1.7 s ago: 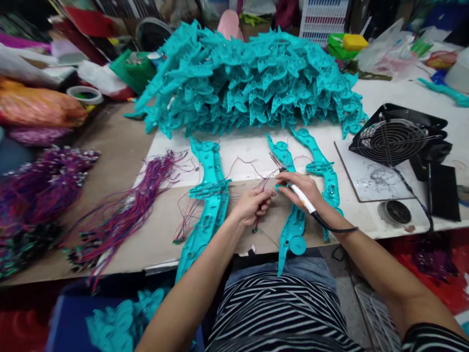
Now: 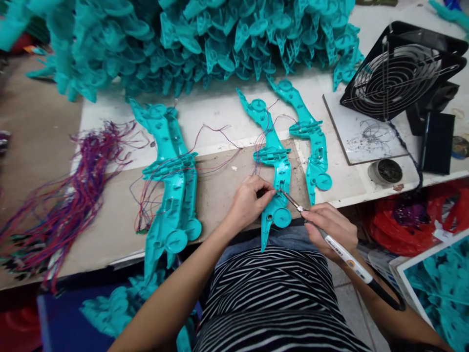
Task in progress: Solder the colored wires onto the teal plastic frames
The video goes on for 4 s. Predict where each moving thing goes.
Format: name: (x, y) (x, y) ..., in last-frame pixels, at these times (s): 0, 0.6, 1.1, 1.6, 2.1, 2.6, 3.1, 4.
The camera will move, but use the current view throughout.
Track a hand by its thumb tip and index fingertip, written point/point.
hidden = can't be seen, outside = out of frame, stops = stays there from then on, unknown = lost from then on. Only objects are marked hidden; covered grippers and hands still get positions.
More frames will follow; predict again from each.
white-handled soldering iron: (336, 246) (335, 247) (341, 248) (347, 246) (345, 231) (340, 228) (338, 230) (357, 215)
thin red and purple wire set: (264, 181) (263, 181) (262, 180) (249, 189) (264, 178) (274, 174) stops
left hand: (272, 190)/(273, 194) (272, 191)/(273, 194) (269, 191)/(270, 186) (254, 226)/(252, 232) (269, 184)/(270, 186) (278, 180)/(278, 182) stops
right hand: (305, 221)/(297, 215) (307, 223)/(299, 216) (313, 220)/(306, 213) (321, 219)/(313, 212) (315, 209)/(310, 199) (313, 207)/(307, 201) (309, 208)/(303, 203) (329, 199)/(327, 187)

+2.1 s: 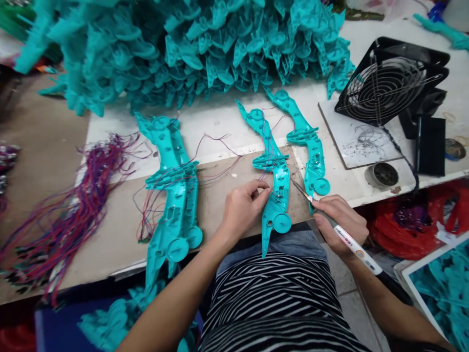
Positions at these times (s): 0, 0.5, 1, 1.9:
white-handled soldering iron: (343, 235) (338, 232) (337, 234) (354, 219)
thin red and purple wire set: (264, 184) (274, 180) stops
left hand: (268, 190)/(270, 192) (277, 186)/(278, 188) stops
right hand: (314, 213)/(308, 204) (312, 212)/(306, 206) (308, 212)/(302, 208) (327, 204)/(324, 191)

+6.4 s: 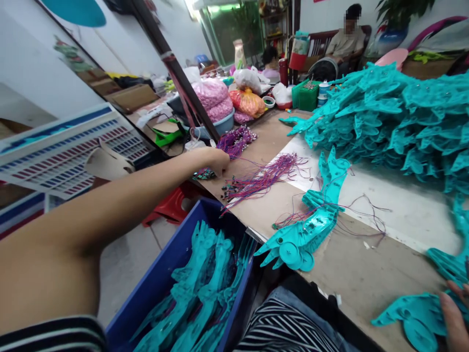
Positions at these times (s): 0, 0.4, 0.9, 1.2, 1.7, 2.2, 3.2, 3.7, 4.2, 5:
thin red and purple wire set: hidden (222, 164) (286, 111) outside outside (446, 287) (432, 278) stops
left hand: (219, 174)/(221, 172) (220, 168)/(211, 165) (286, 75)/(278, 96) outside outside outside/(454, 302) (447, 302)/(433, 300) (442, 301)/(428, 301) (447, 305)/(432, 305) (446, 304)/(427, 304)

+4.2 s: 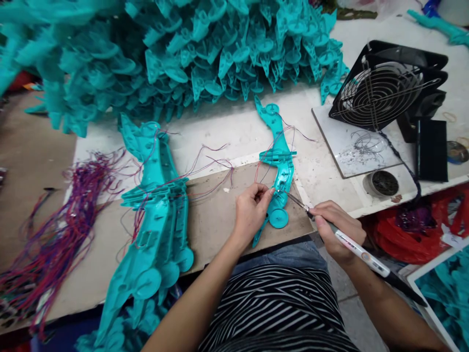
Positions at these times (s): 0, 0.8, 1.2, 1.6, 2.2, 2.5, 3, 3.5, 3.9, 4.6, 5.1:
white-handled soldering iron: (348, 242) (337, 245) (339, 246) (353, 238) (310, 210) (314, 213) (349, 214) (344, 211) (339, 198) (404, 197) (408, 193)
thin red and purple wire set: (262, 179) (263, 179) (263, 178) (263, 178) (266, 182) (272, 187) (278, 172) (276, 175) (281, 175) stops
left hand: (273, 189)/(270, 196) (274, 189)/(269, 198) (272, 189)/(269, 198) (273, 190)/(270, 198) (269, 189)/(266, 189) (278, 196)/(281, 193) (278, 181)/(282, 184) (277, 179)/(278, 183) (282, 182)/(284, 185) stops
right hand: (317, 216)/(306, 214) (306, 219)/(296, 215) (309, 220)/(301, 215) (329, 224)/(321, 203) (287, 193)/(283, 188) (288, 193)/(286, 186) (329, 199)/(322, 180) (322, 195)/(314, 180) (318, 181)/(307, 166) (385, 169)/(371, 169) (384, 167)/(374, 166)

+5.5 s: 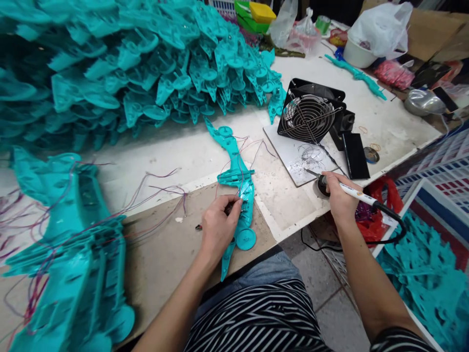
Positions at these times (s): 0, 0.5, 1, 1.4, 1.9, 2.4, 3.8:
white-handled soldering iron: (350, 191) (323, 219) (298, 236) (299, 241) (300, 238) (300, 239) (280, 260)
teal plastic frame: (239, 181) (239, 181) (239, 181) (239, 181) (239, 181) (239, 181) (45, 267)
left hand: (239, 201)/(241, 202) (240, 202)/(242, 203) (240, 203)/(242, 203) (240, 203)/(243, 203) (241, 203)/(242, 204) (240, 203)/(242, 204) (61, 334)/(21, 291)
right hand: (328, 174)/(321, 172) (298, 202)/(292, 195) (274, 222)/(265, 216) (273, 224)/(266, 218) (275, 221)/(268, 215) (276, 222)/(267, 215) (251, 238)/(244, 230)

